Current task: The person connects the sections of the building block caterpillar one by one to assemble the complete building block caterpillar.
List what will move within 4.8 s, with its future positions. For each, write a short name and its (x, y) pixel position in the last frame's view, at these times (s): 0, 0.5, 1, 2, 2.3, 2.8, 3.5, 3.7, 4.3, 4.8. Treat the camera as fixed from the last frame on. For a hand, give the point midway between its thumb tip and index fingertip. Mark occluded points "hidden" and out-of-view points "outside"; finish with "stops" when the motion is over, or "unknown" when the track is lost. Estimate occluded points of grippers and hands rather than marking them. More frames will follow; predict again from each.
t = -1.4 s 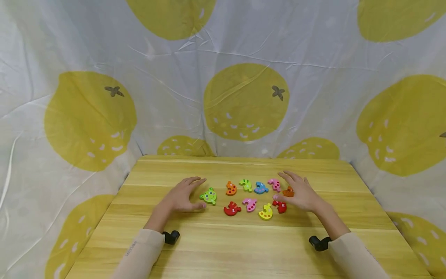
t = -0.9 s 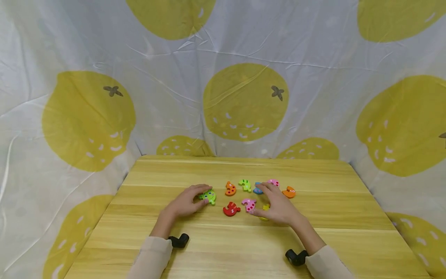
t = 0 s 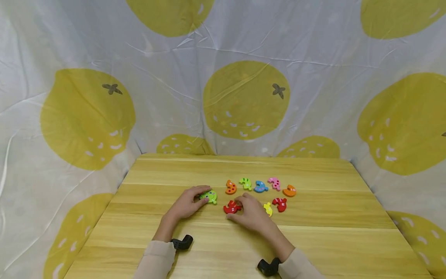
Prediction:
red caterpillar block number 2: (232, 208) (226, 205) (221, 203) (219, 204) (219, 203) (218, 203) (218, 203) stops
orange spotted caterpillar block: (231, 187) (231, 187) (231, 187) (231, 187) (231, 187) (230, 187) (231, 187) (232, 188) (236, 190) (231, 198)
right hand: (226, 210) (219, 206) (213, 204) (212, 205) (212, 206) (219, 193) (223, 189) (223, 190) (226, 192) (221, 200)

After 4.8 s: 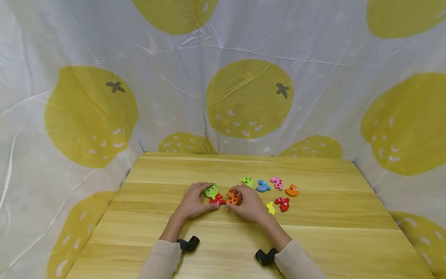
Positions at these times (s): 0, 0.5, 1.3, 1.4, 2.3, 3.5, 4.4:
orange spotted caterpillar block: (233, 198) (227, 201) (226, 202) (226, 202) (225, 204) stops
pink spotted caterpillar block: (255, 202) (255, 202) (255, 202) (255, 202) (252, 201) (252, 203) (233, 195)
right hand: (223, 199) (218, 202) (217, 204) (218, 204) (238, 198) (245, 205) (226, 197)

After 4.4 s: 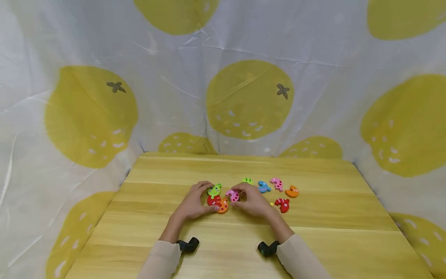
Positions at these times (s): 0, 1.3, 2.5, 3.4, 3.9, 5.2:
green striped caterpillar block: (247, 181) (247, 181) (249, 185) (247, 186) (241, 188) (234, 192)
right hand: (226, 198) (222, 201) (242, 187) (240, 188) (235, 191) (229, 194)

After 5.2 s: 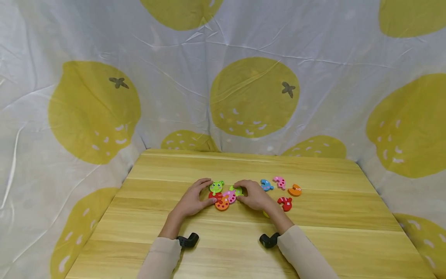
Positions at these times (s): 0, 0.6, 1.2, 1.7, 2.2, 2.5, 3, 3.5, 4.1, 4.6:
blue caterpillar block: (266, 185) (266, 185) (266, 186) (267, 187) (267, 187) (265, 187) (256, 189) (249, 193) (246, 194) (245, 195)
right hand: (231, 193) (241, 186) (257, 183) (259, 186) (260, 187) (259, 188) (249, 190) (242, 194) (239, 195) (238, 197)

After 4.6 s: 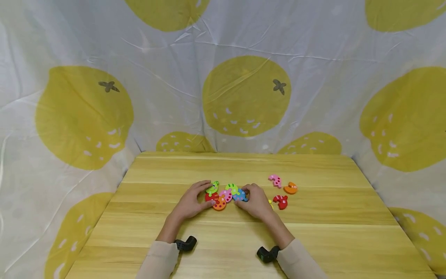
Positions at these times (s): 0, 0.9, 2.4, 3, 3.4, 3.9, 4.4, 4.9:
yellow spotted caterpillar block: (270, 202) (270, 202) (266, 203) (255, 200) (249, 201) stops
right hand: (234, 197) (257, 198) (260, 205) (248, 201) (242, 202) (240, 203) (239, 204) (250, 203)

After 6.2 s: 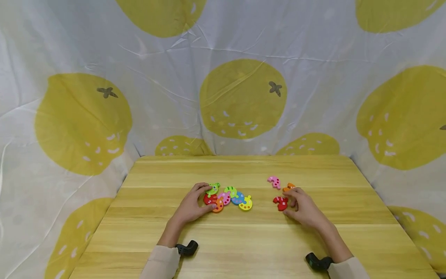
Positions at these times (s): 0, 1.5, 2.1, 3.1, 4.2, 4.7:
red caterpillar block number 8: (281, 203) (268, 193) (252, 195) (248, 196) (249, 198) hidden
right hand: (279, 204) (262, 197) (249, 197) (245, 198) (269, 181) (266, 185)

